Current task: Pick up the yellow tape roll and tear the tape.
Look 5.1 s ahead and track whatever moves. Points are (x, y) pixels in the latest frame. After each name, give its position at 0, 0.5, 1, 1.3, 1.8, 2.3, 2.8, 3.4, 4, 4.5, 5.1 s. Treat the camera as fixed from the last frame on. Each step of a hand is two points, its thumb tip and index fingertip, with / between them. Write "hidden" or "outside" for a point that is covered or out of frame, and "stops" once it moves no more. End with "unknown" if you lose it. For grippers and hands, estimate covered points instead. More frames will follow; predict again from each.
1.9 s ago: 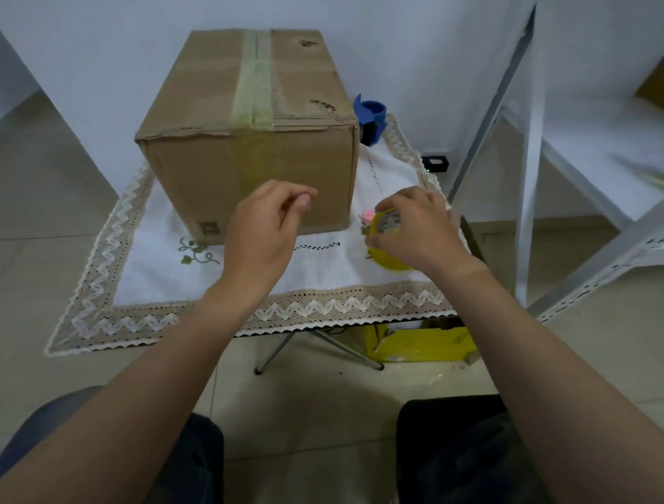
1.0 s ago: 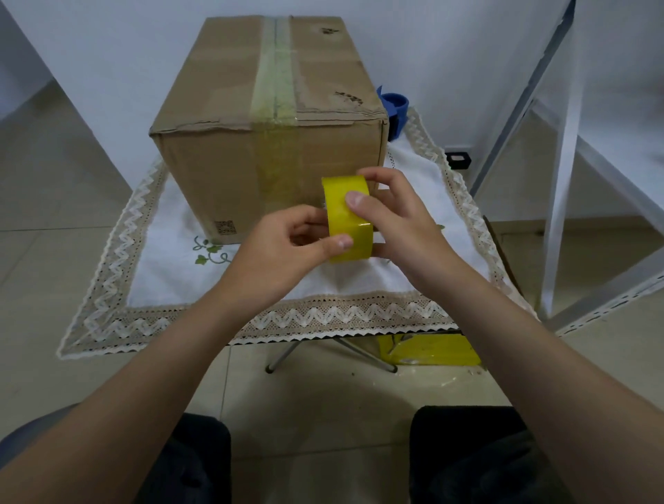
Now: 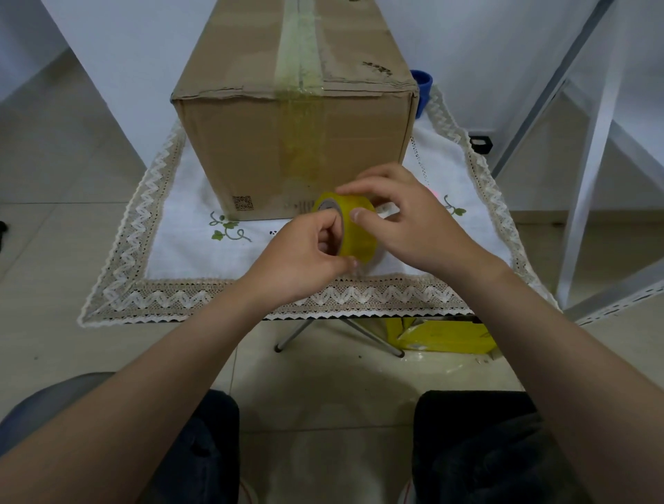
yellow tape roll: (348, 227) (354, 234) (357, 232) (347, 229) (354, 236) (354, 241) (345, 235) (348, 236) (341, 233) stops
left hand: (356, 267)/(336, 252) (367, 247)/(350, 241) (361, 241)/(363, 236) (355, 224)/(358, 226) (358, 242)/(358, 242) (359, 249)/(364, 251) (348, 228)/(357, 225) (356, 224)/(364, 227) (349, 215)/(354, 224) (356, 209)/(357, 226) (358, 204)/(341, 236)
right hand: (355, 211)/(338, 193) (357, 212)/(358, 205) (365, 198)/(361, 201) (370, 201)/(365, 210) (364, 203)/(363, 204) (372, 216)/(373, 220) (367, 200)/(365, 187) (368, 199)/(367, 204) (368, 197)/(364, 200) (372, 204)/(369, 205) (370, 199)/(365, 202)

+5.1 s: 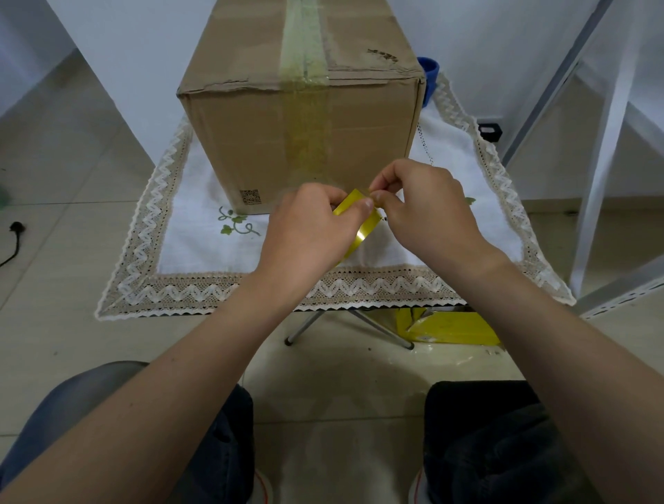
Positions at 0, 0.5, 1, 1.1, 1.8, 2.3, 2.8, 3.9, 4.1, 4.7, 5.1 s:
yellow tape roll: (353, 221) (349, 216) (351, 210) (342, 208) (344, 228) (345, 228) (347, 229) stops
left hand: (367, 195)/(350, 228) (359, 193)/(353, 217) (362, 192)/(350, 222) (356, 194)/(339, 227) (360, 195)/(333, 198) (352, 171)/(354, 169) (345, 171)/(349, 169) (348, 182)/(342, 174) (351, 182)/(347, 172) (353, 183)/(351, 171) (355, 182)/(354, 172)
right hand: (378, 190)/(373, 193) (374, 181)/(373, 182) (374, 178)/(374, 177) (373, 178)/(372, 177) (375, 164)/(373, 165) (367, 159)/(362, 131) (369, 169)/(366, 167) (369, 163)/(368, 173) stops

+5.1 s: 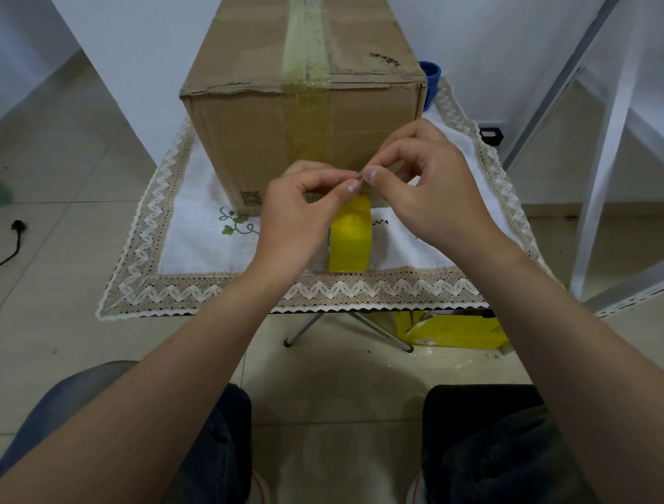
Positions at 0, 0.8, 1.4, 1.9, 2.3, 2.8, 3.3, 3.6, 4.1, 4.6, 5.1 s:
left hand: (355, 184)/(354, 175) (351, 180)/(353, 175) (347, 177)/(349, 174) (347, 179)/(352, 179) (344, 177)/(344, 173) (332, 165)/(343, 160) (350, 172)/(358, 168) (340, 166)/(346, 165) (355, 175)/(350, 172) (338, 156)/(345, 164) (349, 176)/(355, 168)
right hand: (367, 169)/(366, 176) (364, 161)/(387, 119) (362, 174)/(356, 171) (357, 183)/(351, 174) (354, 185)/(349, 179) (357, 180)/(349, 182) (353, 181)/(348, 184) (357, 180)/(352, 186) (354, 181)/(351, 191) (357, 186)/(352, 193) (353, 183)/(350, 189)

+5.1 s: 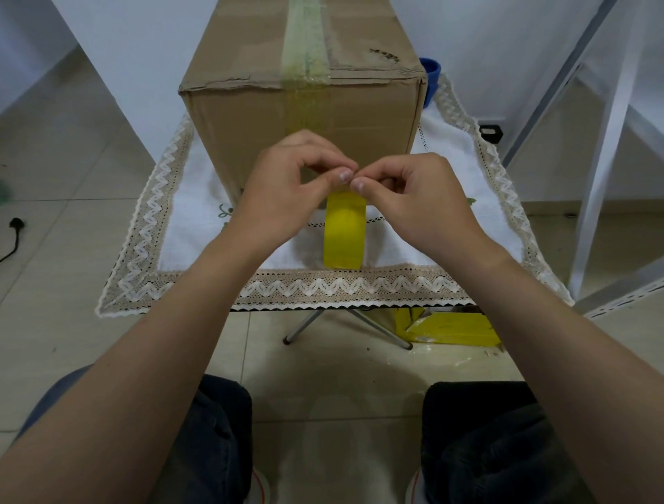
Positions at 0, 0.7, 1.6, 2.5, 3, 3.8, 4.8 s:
yellow tape roll: (344, 231) (346, 229) (361, 209) (368, 200) (410, 186) (470, 195) (513, 193)
left hand: (349, 172)/(356, 164) (351, 169)/(361, 165) (367, 202)/(345, 184) (367, 193)/(365, 203) (377, 159)/(388, 186) (358, 166)/(378, 192) (352, 174)/(372, 191)
right hand: (353, 179)/(350, 186) (358, 178)/(356, 191) (368, 162)/(370, 175) (365, 179)/(397, 191) (393, 161)/(413, 176) (463, 200)/(478, 188) (424, 175)/(421, 179)

